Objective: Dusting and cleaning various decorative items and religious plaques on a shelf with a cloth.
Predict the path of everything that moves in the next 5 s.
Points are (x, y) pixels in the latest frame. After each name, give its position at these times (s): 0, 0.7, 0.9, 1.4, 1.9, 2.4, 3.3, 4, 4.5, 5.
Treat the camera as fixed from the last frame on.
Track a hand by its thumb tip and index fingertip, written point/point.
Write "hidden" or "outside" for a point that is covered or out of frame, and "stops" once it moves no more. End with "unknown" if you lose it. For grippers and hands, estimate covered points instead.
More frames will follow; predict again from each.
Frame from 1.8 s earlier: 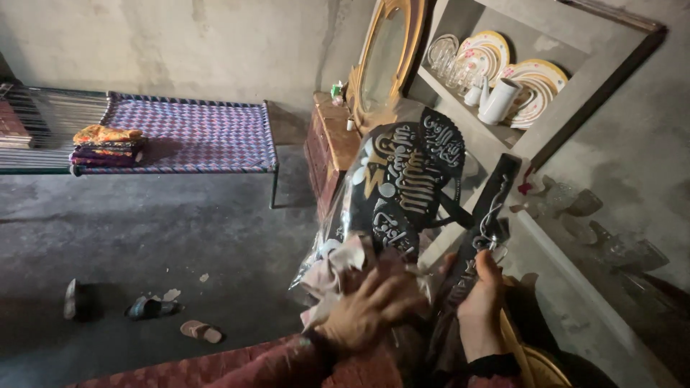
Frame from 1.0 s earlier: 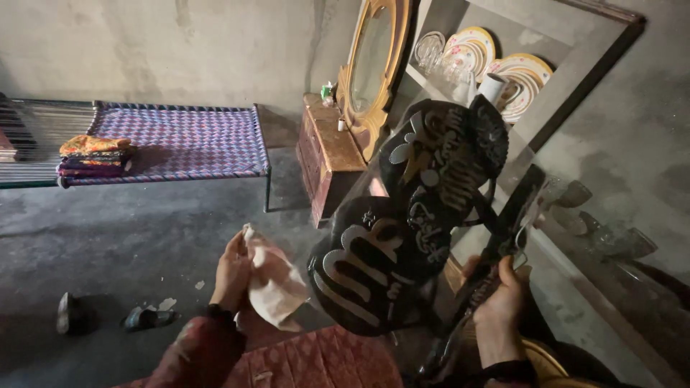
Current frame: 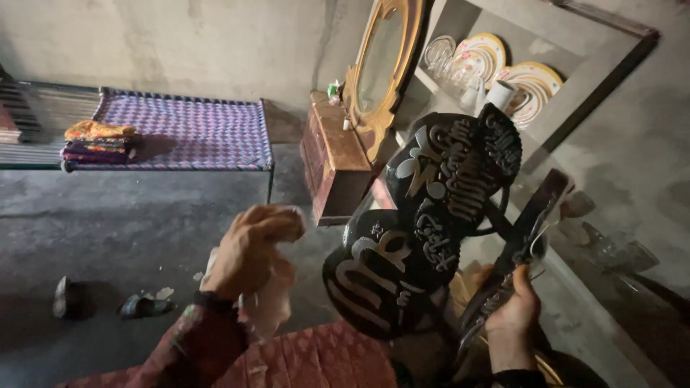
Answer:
black calligraphy plaque in clear plastic: (440, 228) (416, 243) (418, 245) (401, 260) (403, 251) (436, 248) (392, 247) (397, 252) (429, 253) (392, 244)
white and pink cloth: (264, 286) (281, 242) (289, 258) (304, 161) (351, 244) (350, 300) (315, 282) (305, 243) (348, 262) (392, 305)
left hand: (281, 262)/(297, 234) (339, 250)/(363, 229) (320, 239)/(336, 216) (275, 109)/(283, 91) (349, 172)/(351, 182) (352, 244)/(347, 249) (292, 214)/(312, 212) (278, 176)/(301, 178) (350, 173)/(379, 173) (391, 335)/(412, 301)
right hand: (525, 266)/(505, 257) (503, 262)/(481, 259) (499, 262)/(477, 260) (482, 288)/(456, 293) (490, 270)/(464, 269) (513, 277)/(490, 272) (494, 292)/(493, 278) (456, 288)/(461, 267) (466, 278)/(441, 269) (467, 270)/(416, 257)

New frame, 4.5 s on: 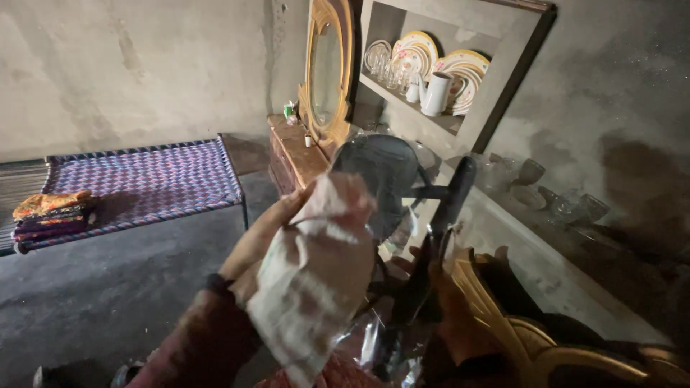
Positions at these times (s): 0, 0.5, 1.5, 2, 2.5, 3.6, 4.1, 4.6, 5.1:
black calligraphy plaque in clear plastic: (394, 248) (361, 249) (342, 295) (363, 270) (382, 228) (381, 245) (380, 256) (368, 213) (419, 255)
white and pink cloth: (315, 275) (373, 306) (338, 209) (329, 231) (358, 307) (365, 321) (349, 305) (321, 261) (325, 223)
left hand: (296, 192)/(324, 186) (379, 335)/(390, 297) (335, 206)/(333, 168) (335, 241)/(338, 205) (370, 326)/(381, 293) (376, 353)/(398, 334) (347, 304)/(354, 283) (313, 252)/(317, 225) (314, 187)/(321, 182)
right hand: (437, 263)/(415, 261) (434, 255)/(387, 256) (372, 307)/(357, 279) (404, 292)/(407, 276) (440, 258)/(421, 242) (444, 265)/(413, 260) (438, 250)/(406, 249) (445, 254)/(448, 241) (360, 213)/(358, 196)

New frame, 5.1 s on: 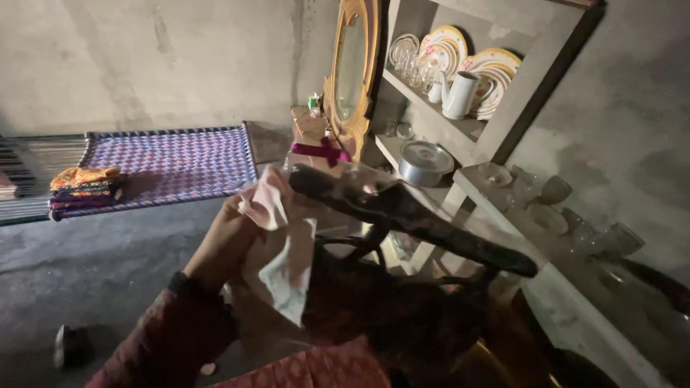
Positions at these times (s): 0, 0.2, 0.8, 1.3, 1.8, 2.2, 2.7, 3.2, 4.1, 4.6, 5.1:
black calligraphy plaque in clear plastic: (388, 286) (413, 290) (432, 272) (434, 252) (411, 243) (407, 254) (397, 243) (421, 242) (393, 248) (414, 267) (395, 270)
white and pink cloth: (280, 242) (302, 240) (389, 213) (423, 247) (451, 267) (453, 236) (457, 245) (465, 249) (456, 242) (401, 227) (393, 226)
left hand: (272, 202)/(282, 196) (297, 202)/(306, 189) (401, 212)/(379, 200) (440, 270)/(427, 228) (484, 279)/(481, 262) (485, 255)/(472, 219) (512, 245)/(519, 212) (530, 258)/(525, 224) (479, 235)/(488, 211) (412, 204)/(407, 178) (395, 217)/(385, 184)
right hand: (335, 228)/(337, 208) (316, 205)/(315, 184) (379, 206)/(390, 199) (404, 212)/(410, 200) (451, 247)/(451, 234) (479, 250)/(476, 236) (495, 254)/(487, 236) (507, 233)/(489, 209) (508, 270)/(479, 240) (491, 307)/(463, 253) (475, 306)/(452, 270)

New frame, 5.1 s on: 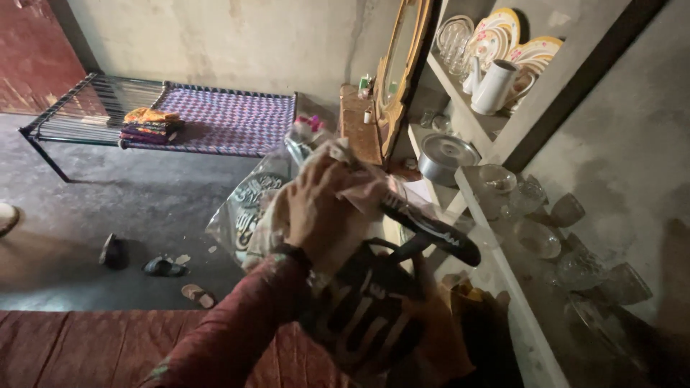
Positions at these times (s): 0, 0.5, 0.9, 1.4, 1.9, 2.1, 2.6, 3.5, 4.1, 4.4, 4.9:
black calligraphy plaque in clear plastic: (345, 253) (351, 220) (375, 207) (376, 208) (371, 219) (381, 221) (392, 205) (388, 210) (368, 221) (365, 229) (355, 222)
white and pink cloth: (334, 205) (356, 245) (374, 271) (359, 252) (311, 208) (324, 221) (372, 285) (330, 239) (279, 192) (311, 206) (364, 256)
left hand: (339, 196)/(335, 160) (394, 256)/(404, 218) (412, 310)/(424, 284) (373, 254)/(386, 225) (322, 208)/(317, 171) (331, 223)/(328, 187) (385, 304)/(397, 280) (335, 257)/(341, 219) (288, 178)/(280, 149) (320, 195)/(318, 163) (395, 262)/(408, 231)
right hand: (413, 311)/(409, 270) (427, 294)/(419, 266) (442, 311)/(431, 285) (449, 276)/(436, 260) (453, 269)/(429, 255) (456, 268)/(424, 256) (462, 292)/(426, 275) (463, 307)/(426, 283) (464, 320)/(443, 304) (456, 344)/(435, 324) (434, 375)/(413, 347)

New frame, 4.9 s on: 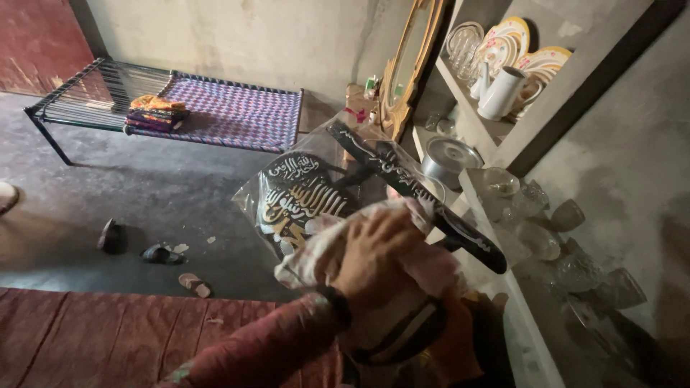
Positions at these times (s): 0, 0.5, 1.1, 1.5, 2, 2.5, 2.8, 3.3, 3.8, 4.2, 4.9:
black calligraphy plaque in clear plastic: (361, 221) (375, 229) (386, 230) (380, 219) (343, 193) (339, 192) (350, 209) (389, 293) (404, 372) (465, 356) (540, 329)
white and pink cloth: (372, 253) (376, 284) (334, 217) (326, 211) (313, 222) (269, 239) (201, 217) (205, 193) (323, 185) (406, 222) (485, 208)
left hand: (402, 261)/(417, 231) (415, 325)/(430, 300) (349, 214)/(354, 176) (345, 219)/(349, 192) (347, 274)/(368, 238) (279, 305)/(308, 279) (225, 256)/(237, 248) (235, 217)/(253, 193) (362, 252)/(411, 229) (464, 269)/(474, 265) (539, 270)/(554, 274)
right hand: (435, 375)/(415, 347) (433, 368)/(394, 301) (470, 291)/(445, 271) (454, 278)/(447, 248) (430, 303)/(416, 281) (393, 259)/(367, 240) (381, 277)/(379, 254) (404, 383)/(440, 364) outside outside outside

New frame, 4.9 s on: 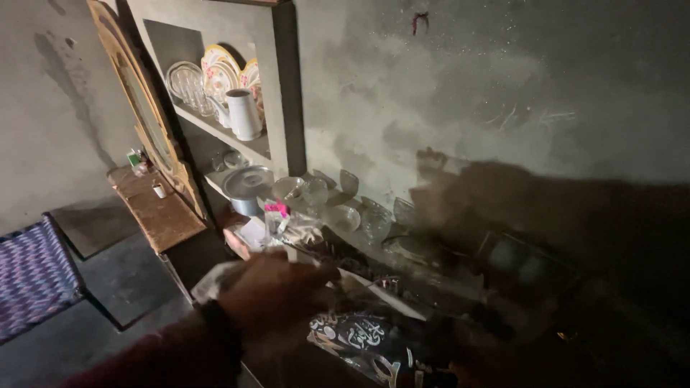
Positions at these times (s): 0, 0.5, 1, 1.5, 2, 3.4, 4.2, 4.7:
black calligraphy plaque in clear plastic: (372, 318) (388, 274) (395, 189) (410, 146) (415, 146) (422, 139) (414, 144) (420, 136)
white and pink cloth: (232, 286) (320, 272) (356, 163) (383, 80) (389, 76) (416, 247) (387, 227) (429, 172)
left hand: (313, 300)/(329, 290) (342, 224)/(343, 213) (367, 104)/(383, 93) (401, 46)/(397, 31) (409, 38)/(409, 34) (366, 307)/(364, 286) (393, 229)/(378, 207) (435, 185)/(419, 153)
right hand: (509, 360)/(510, 329) (512, 294)/(517, 269) (466, 137)/(483, 117) (471, 157)/(473, 155) (474, 153)/(477, 152) unknown

